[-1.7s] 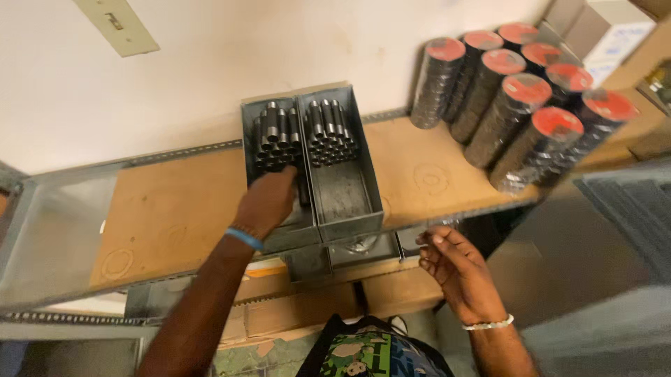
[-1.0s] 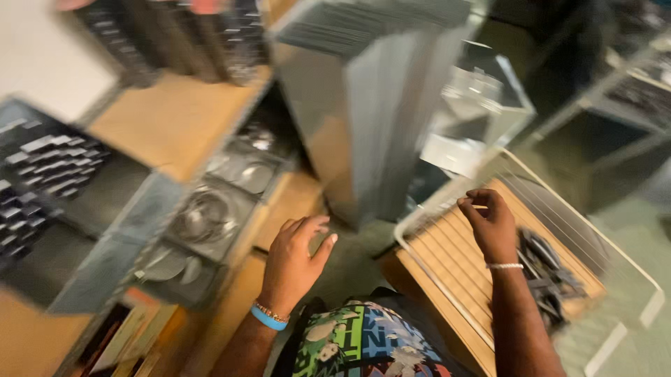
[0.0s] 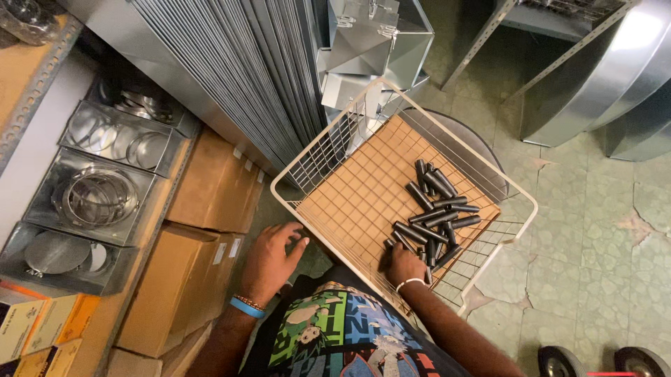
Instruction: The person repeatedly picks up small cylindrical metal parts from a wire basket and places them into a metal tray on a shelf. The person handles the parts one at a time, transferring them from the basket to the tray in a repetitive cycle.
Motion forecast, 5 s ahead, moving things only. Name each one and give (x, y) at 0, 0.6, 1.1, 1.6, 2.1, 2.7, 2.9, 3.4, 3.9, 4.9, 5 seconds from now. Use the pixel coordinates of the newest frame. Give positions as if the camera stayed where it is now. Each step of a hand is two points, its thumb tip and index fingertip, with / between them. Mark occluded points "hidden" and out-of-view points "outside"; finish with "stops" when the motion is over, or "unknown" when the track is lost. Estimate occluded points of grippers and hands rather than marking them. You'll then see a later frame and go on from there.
dark threaded metal pipe: (391, 245) (346, 208) (123, 251) outside outside hidden hidden hidden hidden hidden hidden
left hand: (304, 242)/(302, 230) (286, 271)/(284, 232) (127, 296)/(110, 272) outside outside outside outside (180, 196)/(172, 181) (307, 227)/(304, 214) (291, 242)/(288, 228) (277, 238)/(274, 226)
right hand: (393, 264)/(398, 250) (356, 205)/(363, 184) (147, 225)/(151, 207) (47, 194)/(59, 192) (53, 142)/(58, 145) (61, 132)/(67, 137) (96, 138)/(99, 140) (279, 175)/(289, 170) (421, 229)/(430, 217) (398, 227)/(405, 220) (398, 217)/(403, 209)

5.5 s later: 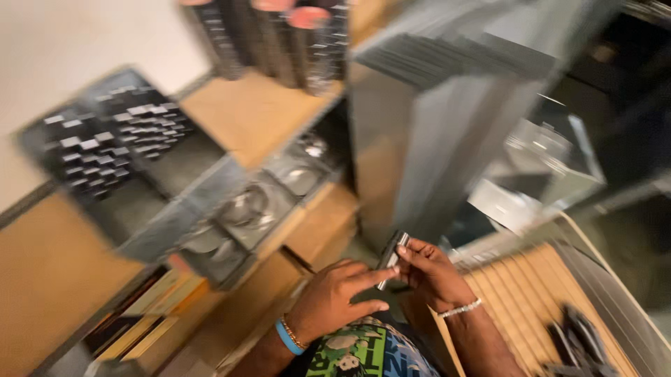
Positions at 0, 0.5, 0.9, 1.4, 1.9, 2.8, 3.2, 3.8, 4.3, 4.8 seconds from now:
dark threaded metal pipe: (392, 260) (278, 225) (128, 196) (149, 207) (156, 199) stops
dark threaded metal pipe: hidden hidden hidden hidden hidden hidden (481, 332) (486, 322) (376, 239) (261, 194)
left hand: (386, 306)/(395, 271) (273, 259)/(270, 236) (152, 204)/(134, 195) (154, 209)/(154, 203) (146, 215)/(151, 215) (418, 268)/(422, 237) (436, 287)/(442, 259) (419, 275)/(423, 248) (371, 275)/(380, 252) (266, 221)/(262, 201)
right hand: (400, 253)/(397, 254) (302, 199)/(283, 201) (295, 169)/(285, 175) (289, 153)/(279, 159) (325, 178)/(315, 180) (534, 317)/(547, 308) (484, 336)/(485, 323) (485, 322)/(488, 316) (382, 239)/(378, 220) (286, 185)/(276, 179)

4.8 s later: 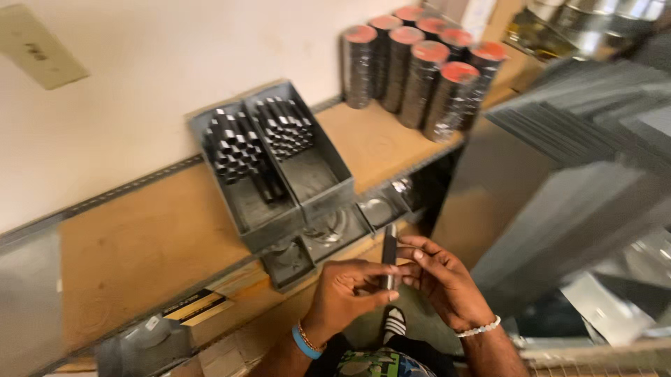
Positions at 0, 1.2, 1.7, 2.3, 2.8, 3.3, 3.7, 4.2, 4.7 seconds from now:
dark threaded metal pipe: (390, 258) (295, 113) hidden hidden hidden hidden hidden hidden hidden
dark threaded metal pipe: hidden hidden hidden hidden outside outside (511, 331) (410, 252) (291, 126)
left hand: (396, 294)/(396, 270) (301, 134)/(297, 109) (401, 219)/(398, 212) (499, 325)/(501, 318) outside (520, 374)/(518, 365) (501, 369)/(520, 327) (421, 286)/(421, 263) (310, 149)/(301, 135)
right hand: (415, 255)/(400, 242) (394, 179)/(388, 179) (438, 221)/(433, 220) outside outside outside (514, 333)/(512, 331) (413, 250)/(405, 248) (394, 187)/(386, 190)

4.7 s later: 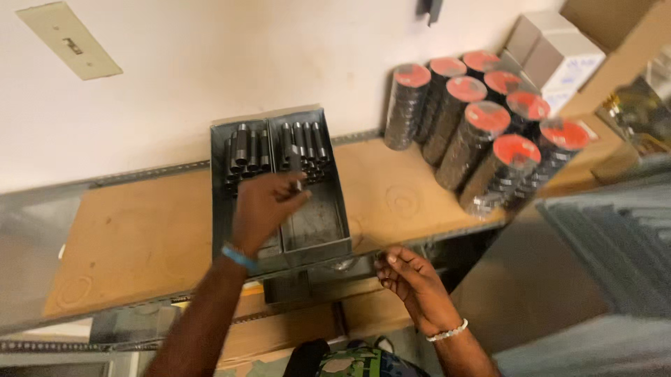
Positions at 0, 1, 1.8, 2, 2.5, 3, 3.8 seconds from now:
dark threaded metal pipe: hidden hidden hidden hidden outside outside (375, 376)
left hand: (309, 196)/(304, 178) (304, 171)/(299, 154) outside outside outside outside outside
right hand: (392, 260)/(385, 259) (411, 278)/(406, 275) outside outside outside outside (387, 368)/(381, 363)

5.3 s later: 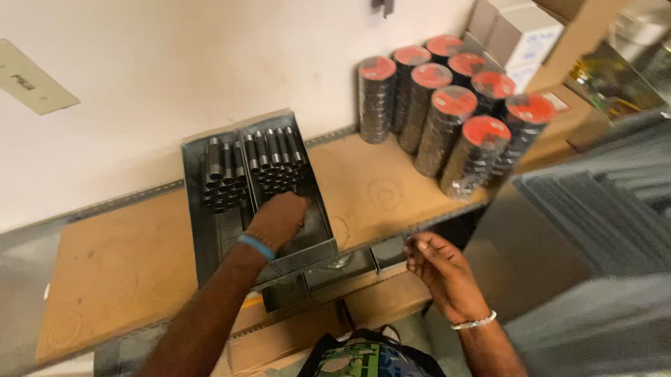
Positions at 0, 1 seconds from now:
left hand: (290, 219)/(297, 218) outside
right hand: (421, 246)/(413, 248) outside

